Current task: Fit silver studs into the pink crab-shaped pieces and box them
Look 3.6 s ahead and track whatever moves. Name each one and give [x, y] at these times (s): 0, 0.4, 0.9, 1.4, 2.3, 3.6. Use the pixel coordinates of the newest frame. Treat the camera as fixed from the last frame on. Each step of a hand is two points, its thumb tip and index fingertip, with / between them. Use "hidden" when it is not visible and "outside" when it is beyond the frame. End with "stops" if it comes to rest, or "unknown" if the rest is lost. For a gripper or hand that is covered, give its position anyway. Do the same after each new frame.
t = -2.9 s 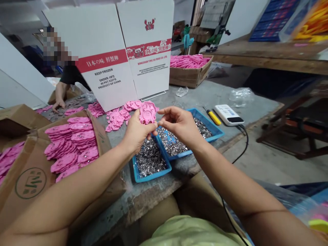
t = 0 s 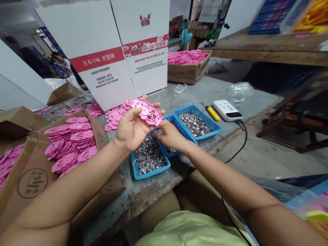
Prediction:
pink crab-shaped plastic piece: [147, 112] [146, 112] [145, 112] [144, 115] [146, 124] [156, 120]
left hand: [146, 108]/[150, 97] [141, 101]/[150, 97] [139, 102]/[149, 96] [149, 112]/[147, 101] [165, 126]/[158, 119] [172, 132]/[162, 112]
right hand: [153, 134]/[150, 133] [147, 149]/[146, 150] [154, 148]/[149, 150] [157, 131]/[157, 130] [163, 122]/[159, 118] [165, 119]/[171, 125]

